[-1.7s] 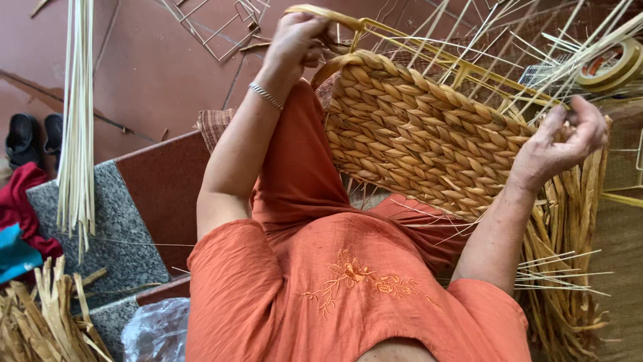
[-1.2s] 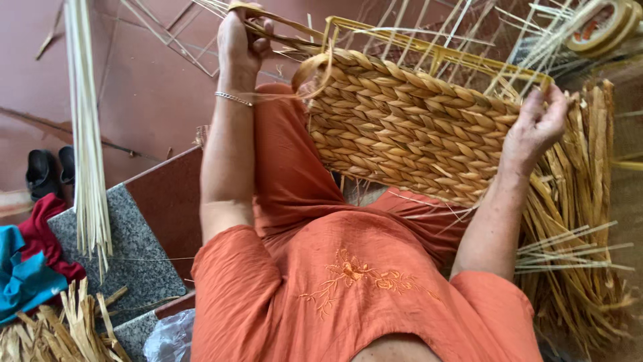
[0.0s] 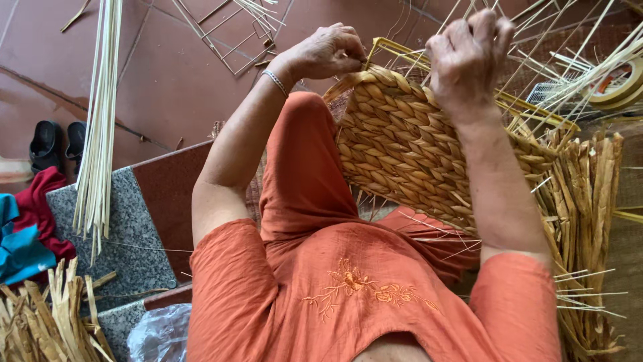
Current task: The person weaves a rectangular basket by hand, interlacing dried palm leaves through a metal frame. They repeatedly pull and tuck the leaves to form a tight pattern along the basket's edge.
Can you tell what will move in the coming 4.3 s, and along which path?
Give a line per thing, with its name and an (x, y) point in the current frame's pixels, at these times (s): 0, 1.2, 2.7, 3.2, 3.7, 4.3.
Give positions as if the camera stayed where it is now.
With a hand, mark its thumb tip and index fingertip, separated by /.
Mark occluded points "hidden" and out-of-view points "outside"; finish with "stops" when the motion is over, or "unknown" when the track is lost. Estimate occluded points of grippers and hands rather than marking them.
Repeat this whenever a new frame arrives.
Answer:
woven rectangular basket with yellow metal frame: (437, 146) (437, 138) (400, 148) (390, 180) (337, 142) (470, 156)
left hand: (359, 68)/(360, 64) (354, 63)/(347, 60) (300, 104)/(288, 105) (284, 103)/(273, 105) (179, 135)/(178, 133) (255, 50)/(258, 39)
right hand: (443, 37)/(439, 46) (364, 68)/(372, 62) (510, 135)/(499, 142) unknown

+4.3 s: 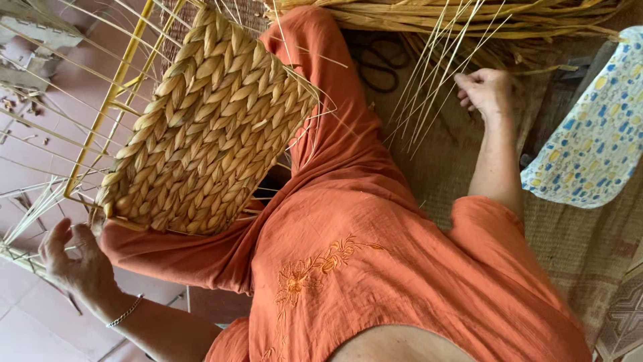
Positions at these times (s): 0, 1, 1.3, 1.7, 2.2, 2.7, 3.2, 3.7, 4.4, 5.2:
woven rectangular basket with yellow metal frame: (206, 126) (206, 126) (206, 126) (292, 144) (217, 159) (173, 166) (205, 126) (222, 104) (217, 113) (218, 107)
thin pale bamboo stick: (452, 75) (359, 152) (251, 162) (178, 226) (151, 215) (148, 187) (145, 171) (153, 136) (160, 158) (169, 138)
left hand: (84, 235)/(75, 228) (275, 206)/(270, 187) (267, 184)/(262, 169) (188, 216)/(188, 207) (193, 215)/(190, 211) (216, 199)/(208, 193) (205, 182)/(193, 179) (162, 129)/(163, 125) (145, 131)/(134, 125) (148, 119)/(150, 106)
right hand: (460, 76)/(463, 79) (370, 116)/(383, 118) (252, 162)/(252, 154) (219, 157)/(205, 163) (134, 154)/(101, 148) (26, 212)/(28, 218) unknown

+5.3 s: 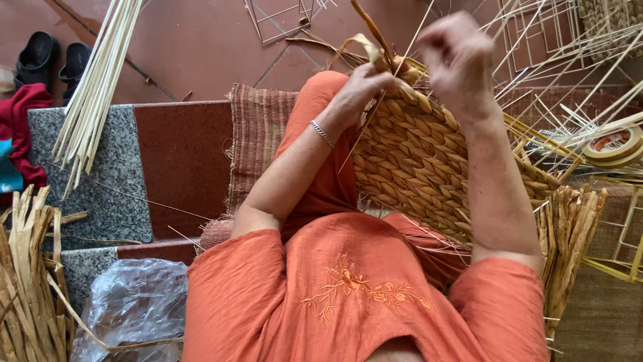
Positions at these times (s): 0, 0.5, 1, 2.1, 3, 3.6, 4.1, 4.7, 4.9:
woven rectangular basket with yellow metal frame: (437, 156) (448, 154) (445, 168) (471, 166) (465, 163) (458, 165) (458, 164) (467, 164) (469, 163)
thin pale bamboo stick: (382, 99) (402, 62) (401, 65) (418, 101) stops
left hand: (396, 78)/(404, 74) (396, 53)/(403, 58) (382, 64)/(388, 51) (409, 82)/(411, 79) (414, 90)/(422, 64) (408, 88)/(401, 81) (408, 82)/(408, 71) (409, 88)/(409, 81) (407, 94)/(409, 87)
right hand: (420, 39)/(417, 36) (416, 74)/(420, 71) (416, 60)/(408, 57) (412, 208)/(426, 215) (421, 84)/(413, 90) (436, 68)/(445, 82) (508, 141)/(529, 155) (430, 93)/(449, 78) (416, 83)/(437, 86)

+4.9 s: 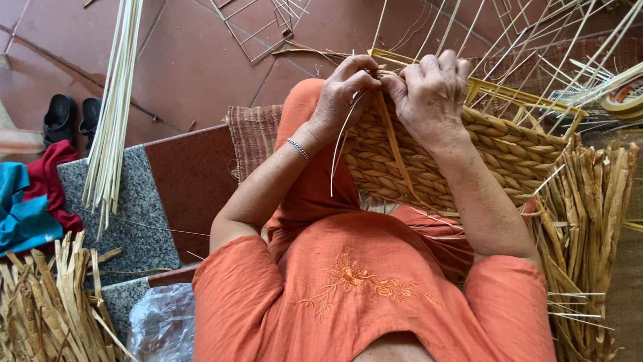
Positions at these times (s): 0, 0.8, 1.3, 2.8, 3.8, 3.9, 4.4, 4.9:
left hand: (377, 91)/(375, 84) (388, 53)/(388, 48) (407, 61)/(399, 64) (410, 67)/(420, 37) (419, 92)/(425, 87) (424, 89)/(429, 87) (425, 93)/(419, 93) (424, 94)/(426, 80)
right hand: (384, 78)/(407, 76) (403, 82)/(410, 86) (400, 127)/(411, 122) (435, 105)/(451, 102) (483, 50)/(484, 54) (484, 49)/(487, 52) (505, 105)/(506, 112) (443, 89)/(459, 95)

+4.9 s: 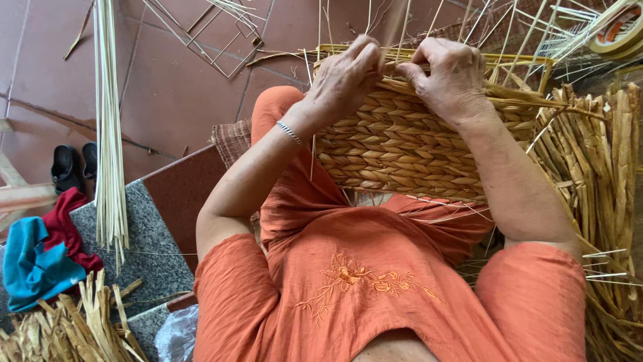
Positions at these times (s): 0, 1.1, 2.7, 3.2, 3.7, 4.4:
woven rectangular basket with yellow metal frame: (422, 131) (396, 118) (412, 135) stops
long dried palm leaf strip: hidden (594, 226) hidden (502, 127) (494, 112) (491, 107)
left hand: (380, 75)/(376, 62) (343, 54)/(338, 56) (369, 66)/(366, 62) (356, 85)/(356, 81) (363, 89)/(361, 86) (372, 55)/(371, 69)
right hand: (399, 65)/(417, 67) (587, 218)/(591, 227) unknown

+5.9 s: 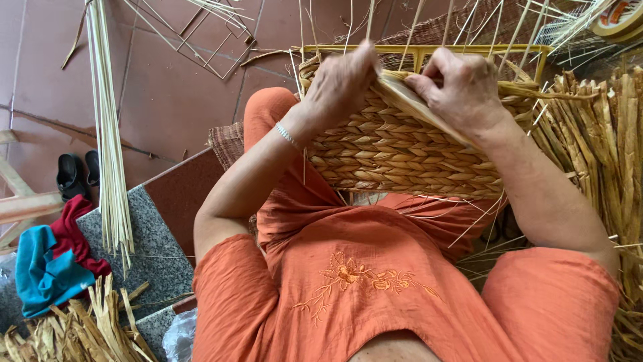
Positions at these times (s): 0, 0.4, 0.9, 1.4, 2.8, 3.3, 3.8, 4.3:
long dried palm leaf strip: (437, 116) (439, 106) (462, 52) (467, 68) (475, 83) (465, 78) (486, 73) (500, 73)
left hand: (375, 64)/(369, 64) (385, 54)/(384, 49) (391, 96)/(383, 79) (393, 77)/(409, 42) (399, 75)/(411, 65) (401, 60)/(396, 59) (389, 60)/(394, 42) (411, 75)/(402, 71)
right hand: (415, 78)/(432, 79) (427, 114)/(450, 104) (456, 36)/(466, 41) (494, 48)/(490, 77) (487, 129)/(491, 116) (487, 66)/(486, 61) (427, 50)/(433, 64) (417, 65)/(407, 64)

